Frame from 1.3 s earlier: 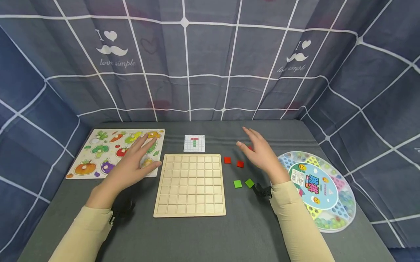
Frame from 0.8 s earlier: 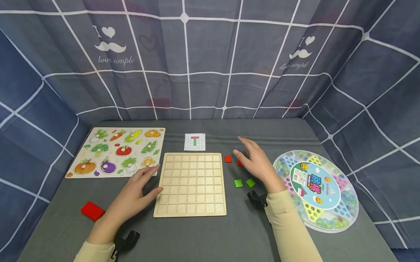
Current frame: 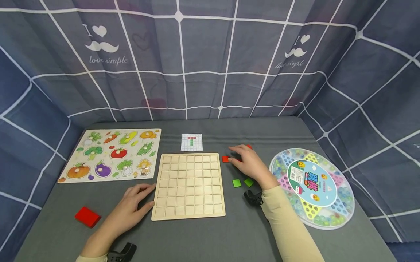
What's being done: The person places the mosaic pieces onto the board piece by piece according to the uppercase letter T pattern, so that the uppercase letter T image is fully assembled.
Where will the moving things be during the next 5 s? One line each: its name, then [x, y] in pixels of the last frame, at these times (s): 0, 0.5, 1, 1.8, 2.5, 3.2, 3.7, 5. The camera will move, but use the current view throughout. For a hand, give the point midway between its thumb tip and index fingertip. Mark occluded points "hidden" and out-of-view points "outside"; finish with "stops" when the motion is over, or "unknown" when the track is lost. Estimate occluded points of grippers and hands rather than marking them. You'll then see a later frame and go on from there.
red square mosaic tile: [225, 159] [224, 159] [226, 158] [219, 155] [187, 163] [182, 165] stops
right hand: [228, 153] [226, 156] [226, 160] [219, 156] [187, 165] [180, 168] [199, 157] [237, 161]

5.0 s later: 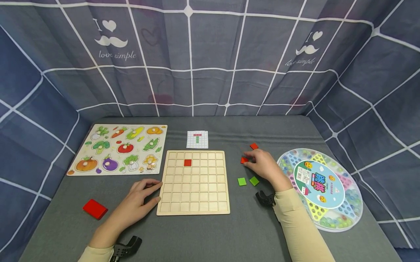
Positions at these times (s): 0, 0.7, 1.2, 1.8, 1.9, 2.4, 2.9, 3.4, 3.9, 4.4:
red square mosaic tile: [244, 160] [243, 159] [222, 154] [197, 160] stops
right hand: [242, 159] [242, 160] [220, 155] [195, 163] [194, 164] [193, 165] [195, 162] [219, 146] [243, 143] [252, 145]

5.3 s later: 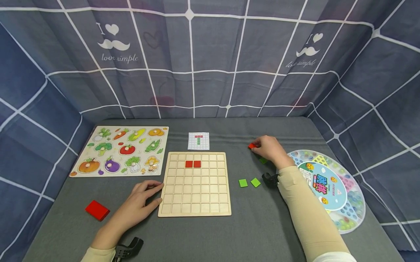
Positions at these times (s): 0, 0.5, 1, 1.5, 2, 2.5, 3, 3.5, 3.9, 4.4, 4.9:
red square mosaic tile: [252, 146] [230, 150] [210, 157] [205, 163] stops
right hand: [252, 147] [228, 151] [209, 158] [204, 164] [203, 164] [204, 165] [214, 160] [234, 169] [241, 178] [241, 183] [241, 184]

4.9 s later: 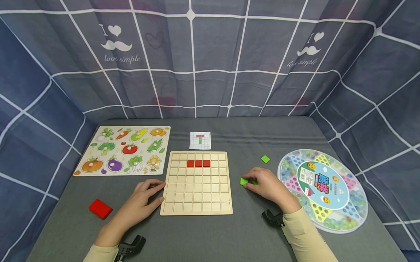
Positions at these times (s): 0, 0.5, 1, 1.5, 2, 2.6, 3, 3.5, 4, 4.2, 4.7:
green square mosaic tile: [243, 181] [237, 176] [218, 169] [204, 167] [198, 171] stops
right hand: [242, 183] [235, 178] [217, 171] [201, 169] [198, 175] [196, 172] [215, 167] [240, 173] [254, 180] stops

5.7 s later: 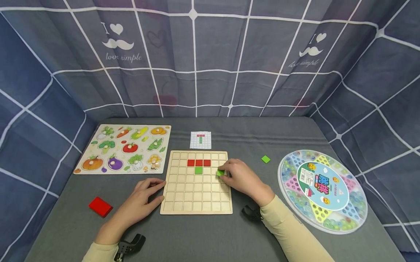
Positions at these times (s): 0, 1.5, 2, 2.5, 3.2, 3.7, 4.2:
green square mosaic tile: [220, 173] [199, 178] stops
green square mosaic tile: [266, 159] [266, 159] [266, 159] [266, 159] [266, 159] [264, 159] [249, 159]
right hand: [218, 174] [205, 173] [231, 161] [256, 158] [265, 159] [264, 160] [247, 159]

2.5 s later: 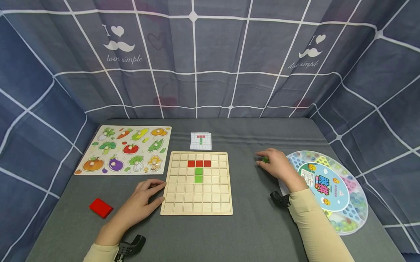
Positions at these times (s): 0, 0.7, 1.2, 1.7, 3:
green square mosaic tile: [265, 159] [266, 160] [264, 160] [249, 159] [199, 186]
right hand: [256, 159] [265, 159] [264, 161] [247, 160] [197, 189]

